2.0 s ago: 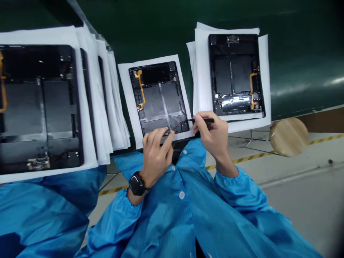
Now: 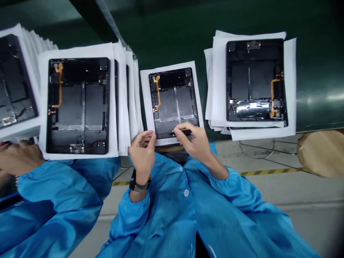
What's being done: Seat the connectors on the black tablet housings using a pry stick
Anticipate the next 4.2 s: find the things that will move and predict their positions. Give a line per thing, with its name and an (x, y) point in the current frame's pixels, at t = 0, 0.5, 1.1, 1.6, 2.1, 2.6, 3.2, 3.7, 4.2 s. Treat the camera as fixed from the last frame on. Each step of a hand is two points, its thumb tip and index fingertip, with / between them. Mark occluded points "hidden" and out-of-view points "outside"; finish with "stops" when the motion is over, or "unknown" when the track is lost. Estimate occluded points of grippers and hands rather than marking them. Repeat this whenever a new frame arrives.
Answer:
black pry stick: (183, 132) (184, 129) (167, 134) (169, 137) (170, 139) (170, 141) (181, 136) (183, 136) (186, 136)
left hand: (156, 134)/(152, 132) (157, 132)/(154, 133) (158, 134)/(156, 136) (157, 136)/(157, 140) (159, 137)/(157, 143) (159, 138)/(157, 142) stops
right hand: (175, 130)/(174, 133) (175, 128)/(174, 131) (165, 132)/(160, 132) (166, 137)/(162, 138) (167, 138)/(163, 139) (167, 139)/(161, 139) (177, 136)/(174, 136) (180, 136)/(177, 135) (181, 136)/(179, 136)

